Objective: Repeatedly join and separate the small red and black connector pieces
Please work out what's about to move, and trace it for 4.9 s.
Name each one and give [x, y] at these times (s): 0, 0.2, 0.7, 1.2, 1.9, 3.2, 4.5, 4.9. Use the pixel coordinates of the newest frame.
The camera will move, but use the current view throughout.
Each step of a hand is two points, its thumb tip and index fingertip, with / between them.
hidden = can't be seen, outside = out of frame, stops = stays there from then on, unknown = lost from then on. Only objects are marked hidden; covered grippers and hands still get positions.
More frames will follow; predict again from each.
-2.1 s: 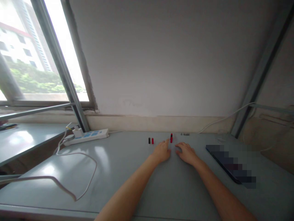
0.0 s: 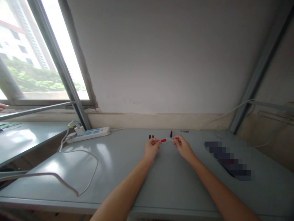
red connector piece: [164, 141] [163, 140] [163, 141] [167, 142] [167, 141] [157, 137] stops
left hand: [162, 140]/[160, 141] [161, 140]/[159, 141] [161, 141]/[159, 141] [163, 141]/[163, 140] [165, 149]/[166, 136] [147, 139]/[148, 136] [168, 145]/[171, 139] [171, 141]/[172, 131]
right hand: [175, 139]/[172, 139] [175, 139]/[173, 140] [175, 139]/[174, 140] [172, 140]/[172, 140] [168, 145]/[167, 141] [158, 141]/[156, 141] [176, 142]/[174, 140] [175, 143]/[173, 138]

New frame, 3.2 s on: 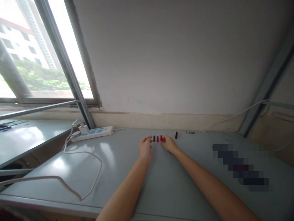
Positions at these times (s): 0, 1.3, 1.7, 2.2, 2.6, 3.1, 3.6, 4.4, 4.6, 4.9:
black connector piece: [176, 136] [176, 136] [174, 139] [172, 143] [171, 146] [170, 143] [168, 141] [171, 141] [171, 142] [168, 142]
clear plastic tube: hidden hidden hidden hidden hidden [179, 135] [174, 139] hidden hidden hidden
left hand: [151, 139]/[152, 137] [173, 146]/[176, 140] [176, 142]/[176, 132] [173, 138]/[174, 137] [167, 146]/[168, 145] [166, 143]/[165, 142] [165, 142]/[163, 142] [170, 141]/[167, 143] [170, 142]/[167, 144] [167, 139]/[164, 141]
right hand: [161, 142]/[160, 141] [181, 143]/[179, 141] [180, 144]/[177, 139] [179, 143]/[177, 139] [179, 143]/[177, 138] [178, 135]/[177, 136] [177, 135]/[177, 137] [172, 137]/[173, 140] [172, 138]/[173, 140] [170, 141]/[171, 142]

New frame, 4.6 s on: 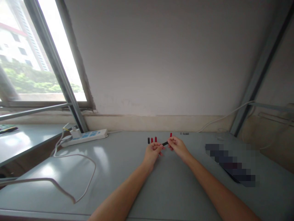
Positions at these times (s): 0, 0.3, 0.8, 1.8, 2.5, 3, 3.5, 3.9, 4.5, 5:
black connector piece: [165, 144] [162, 144] [163, 145] [160, 139] stops
red connector piece: [171, 134] [171, 134] [171, 134] [171, 134] [171, 134] [171, 134] [171, 139] [171, 142] [172, 147] [166, 146]
left hand: [165, 144]/[162, 145] [161, 141]/[159, 142] [163, 142]/[162, 141] [154, 141]/[155, 142] [155, 141]/[156, 142] [171, 151]/[173, 144] [171, 142]/[170, 131] [170, 138]/[171, 136] [169, 146]/[170, 146] [162, 146]/[163, 146]
right hand: [167, 139]/[168, 142] [165, 142]/[166, 144] [164, 150]/[164, 149] [161, 143]/[160, 142] [159, 143]/[159, 141] [176, 142]/[175, 140] [178, 142]/[176, 140] [178, 143]/[176, 141] [173, 144]/[172, 139] [172, 141]/[171, 138]

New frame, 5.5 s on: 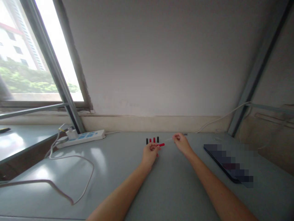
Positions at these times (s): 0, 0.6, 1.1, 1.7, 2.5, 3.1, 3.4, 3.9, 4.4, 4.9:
left hand: [160, 146]/[159, 145] [160, 144]/[158, 146] [161, 145]/[160, 146] [162, 149]/[163, 151] [163, 154]/[166, 156] [163, 153]/[165, 156] [163, 153]/[165, 156] [162, 152]/[164, 154] [161, 151]/[162, 154] [160, 150]/[162, 150]
right hand: [173, 136]/[173, 137] [170, 139]/[171, 140] [164, 147]/[166, 148] [166, 147]/[165, 146] [163, 144]/[163, 141] [164, 143]/[163, 141] [164, 144]/[163, 141] [162, 145]/[162, 142] [161, 144]/[163, 142] [162, 145]/[162, 145]

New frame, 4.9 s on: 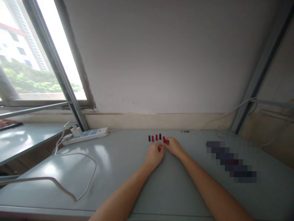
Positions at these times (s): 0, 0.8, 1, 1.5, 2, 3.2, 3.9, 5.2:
red connector piece: [164, 140] [161, 141] [160, 140] [162, 142] [163, 142] [170, 134] stops
left hand: [162, 147]/[164, 147] [158, 138]/[160, 141] [157, 138]/[159, 140] [161, 141]/[162, 142] [161, 143]/[162, 138] [166, 149]/[168, 151] [165, 148]/[161, 134] [167, 136]/[165, 137]
right hand: [164, 143]/[164, 143] [167, 142]/[166, 142] [165, 143]/[164, 141] [163, 142]/[162, 143] [164, 143]/[164, 145] [171, 136]/[170, 136] [172, 140]/[171, 137] [169, 132]/[170, 141]

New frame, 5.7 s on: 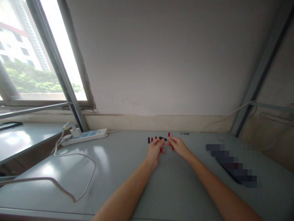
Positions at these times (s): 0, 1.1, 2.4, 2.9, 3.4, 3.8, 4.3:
black connector piece: [163, 139] [160, 139] [170, 145] [169, 137] stops
left hand: [166, 138]/[164, 142] [162, 136]/[159, 142] [171, 147]/[172, 146] [169, 139]/[171, 138] stops
right hand: [167, 136]/[169, 144] [167, 143]/[167, 143] [176, 142]/[175, 142] [172, 139]/[171, 140] [171, 140]/[171, 140] [170, 139]/[171, 140] [172, 140]/[172, 140]

